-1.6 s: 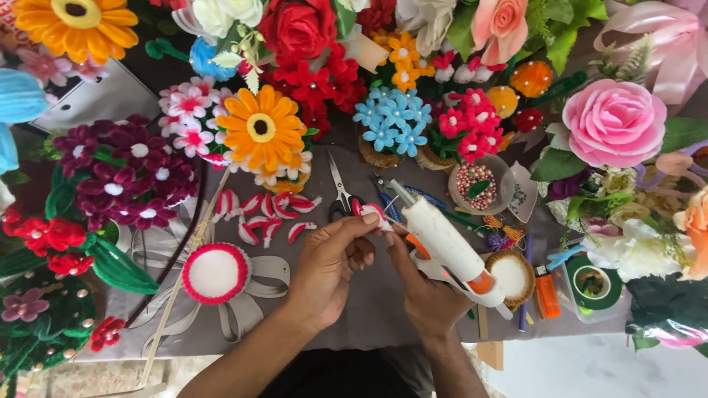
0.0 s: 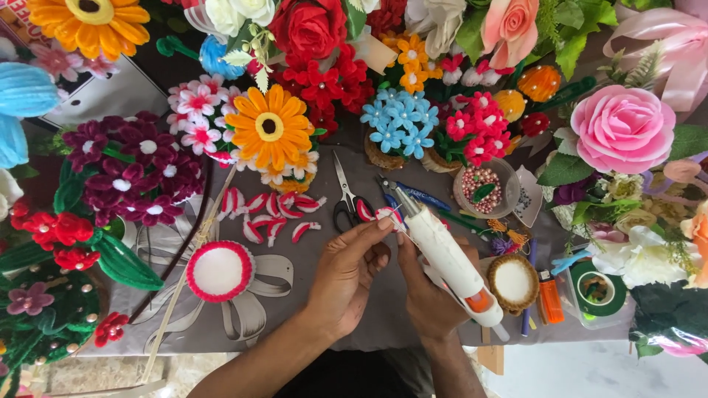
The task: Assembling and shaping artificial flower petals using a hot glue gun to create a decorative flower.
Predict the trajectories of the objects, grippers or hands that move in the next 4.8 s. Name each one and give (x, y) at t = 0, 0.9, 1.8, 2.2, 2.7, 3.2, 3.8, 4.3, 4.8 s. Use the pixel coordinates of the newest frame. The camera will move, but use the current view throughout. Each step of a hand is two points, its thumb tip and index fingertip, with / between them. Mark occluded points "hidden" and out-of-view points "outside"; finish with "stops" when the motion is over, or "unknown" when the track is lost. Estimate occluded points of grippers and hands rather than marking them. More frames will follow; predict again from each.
white hot glue gun: (451, 263) (469, 225) (446, 238) (445, 237) (441, 236) (440, 236) (438, 238) stops
red and white pipe-cleaner petal: (389, 218) (371, 179) stops
left hand: (387, 225)/(394, 222) (365, 190)/(374, 196) (366, 194)/(373, 199) (368, 195)/(375, 199) (366, 194)/(373, 199) stops
right hand: (401, 238)/(431, 240) (453, 244)/(433, 235) (437, 248)/(424, 247) (432, 252)/(430, 243) (429, 251)/(424, 222) (427, 250)/(420, 227) (426, 250)/(420, 225) (422, 250)/(414, 237) (421, 253)/(416, 227)

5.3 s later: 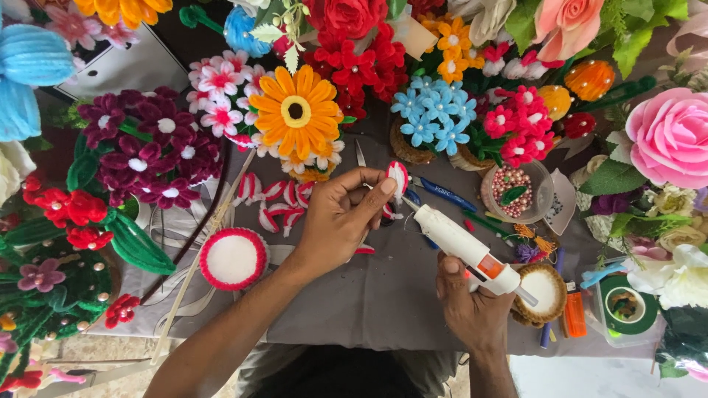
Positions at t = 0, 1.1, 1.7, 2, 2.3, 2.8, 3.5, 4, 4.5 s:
white hot glue gun: (462, 247) (460, 250) (485, 264) (487, 264) (475, 258) (416, 276) (408, 273) (407, 279) (407, 279)
left hand: (391, 187)/(397, 191) (388, 186)/(396, 192) (384, 184)/(390, 193) (385, 189)/(388, 202) (376, 183)/(380, 191) (381, 187)/(391, 197) (381, 187)/(389, 197) (381, 188)/(390, 197) (378, 186)/(386, 193)
right hand: (448, 259)/(445, 233) (446, 263)/(444, 239) (475, 276)/(459, 260) (483, 284)/(466, 264) (469, 273)/(450, 265) (399, 299)/(428, 324) (397, 285)/(433, 322) (382, 268)/(390, 248) (380, 248)/(372, 234)

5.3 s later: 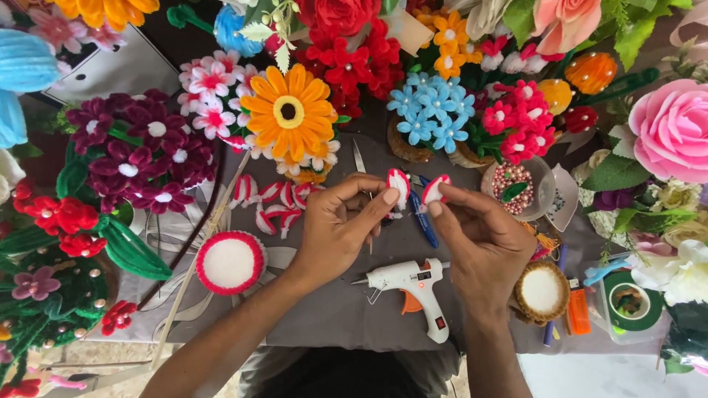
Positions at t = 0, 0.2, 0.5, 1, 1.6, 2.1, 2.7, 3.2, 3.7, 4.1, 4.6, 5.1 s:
red and white pipe-cleaner petal: (434, 190) (426, 189) (425, 188) (420, 187) (419, 187) (418, 186) (419, 186) (418, 187) (418, 187) (422, 187) (425, 190) (424, 193)
left hand: (393, 196)/(396, 196) (392, 194)/(395, 193) (393, 196)/(395, 193) (392, 195)/(395, 190) (393, 195)/(396, 190) (394, 198)/(396, 188) (395, 199)/(397, 187) (394, 199)/(398, 190) (392, 202)/(397, 192) (400, 208)/(397, 198) (405, 214)/(401, 201) (405, 214)/(401, 202)
right hand: (430, 205)/(445, 187) (424, 202)/(442, 183) (423, 200)/(440, 181) (421, 200)/(437, 182) (419, 200)/(434, 182) (418, 199)/(432, 181) (418, 202)/(432, 183) (417, 202)/(431, 184) (416, 203)/(432, 183) (418, 206)/(434, 187) (424, 209)/(443, 210) (422, 213)/(444, 214)

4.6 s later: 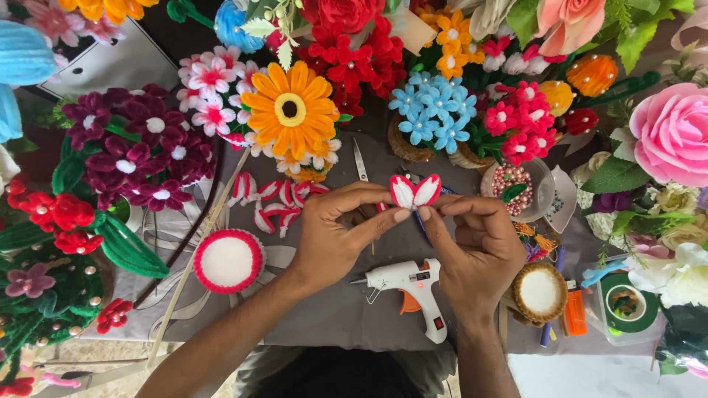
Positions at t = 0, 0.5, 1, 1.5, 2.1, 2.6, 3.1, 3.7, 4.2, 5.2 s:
right hand: (425, 209)/(444, 210) (423, 212)/(445, 214) (424, 212)/(443, 214) (425, 213)/(444, 216) (423, 212)/(445, 207) (421, 210)/(425, 200) (416, 209)/(421, 203) stops

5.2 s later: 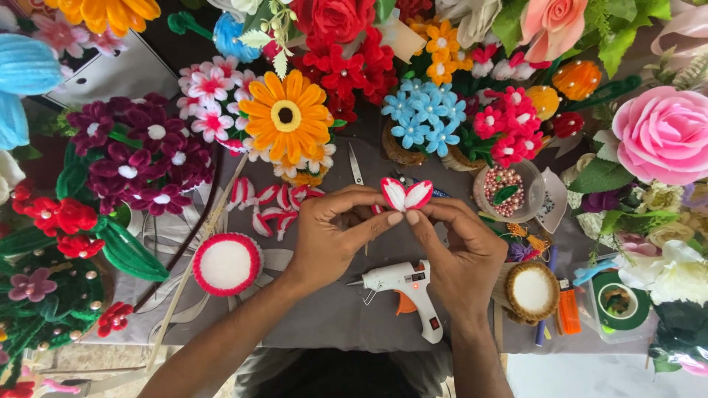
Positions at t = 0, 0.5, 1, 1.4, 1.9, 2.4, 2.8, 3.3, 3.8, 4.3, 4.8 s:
red and white pipe-cleaner petal: (393, 193) (394, 195) (392, 195) (391, 195) (395, 208) (390, 200) (387, 200) (382, 192) (381, 189) (382, 191) (376, 187)
red and white pipe-cleaner petal: (418, 195) (418, 193) (417, 192) (416, 193) (424, 207) (417, 197) (412, 194) (407, 191) (406, 189) (406, 190) (401, 184)
left hand: (400, 217)/(396, 202) (400, 213)/(399, 202) (402, 216)/(398, 205) (401, 216)/(397, 207) (402, 223)/(401, 219) (401, 219)/(394, 211) (403, 219)/(393, 206) (396, 216)/(386, 198) (391, 216)/(381, 200) (390, 216)/(384, 203) (384, 214)/(379, 197)
right hand: (408, 212)/(413, 207) (416, 210)/(417, 205) (413, 209)/(414, 205) (412, 210)/(412, 206) (413, 221)/(417, 212) (410, 217)/(414, 207) (410, 215)/(410, 204) (403, 213)/(403, 204) (415, 240)/(417, 240) (409, 308)/(426, 299) (421, 322)/(421, 296)

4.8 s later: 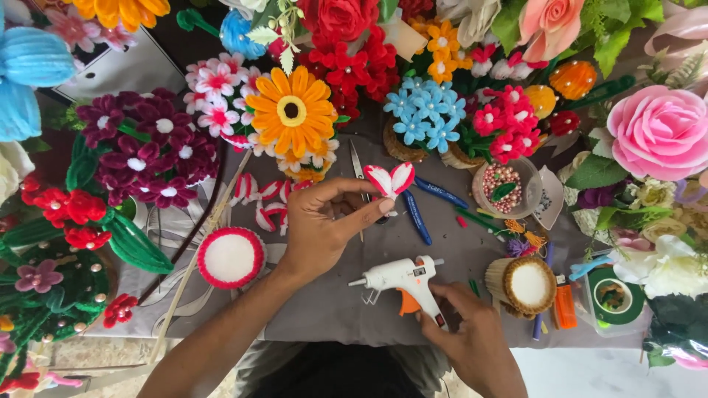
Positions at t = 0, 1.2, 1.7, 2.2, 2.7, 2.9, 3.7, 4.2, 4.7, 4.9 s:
white hot glue gun: (406, 276) (466, 249) (464, 248) (463, 245) (463, 245) (462, 245) (462, 247) (454, 248) stops
right hand: (421, 315)/(421, 291) (456, 269)/(449, 247) (448, 266)/(442, 256) (447, 262)/(438, 264) (446, 263)/(443, 245) (445, 262)/(455, 228) (444, 267)/(461, 234) (437, 268)/(437, 261) (436, 269)/(436, 266) (435, 268)/(433, 272)

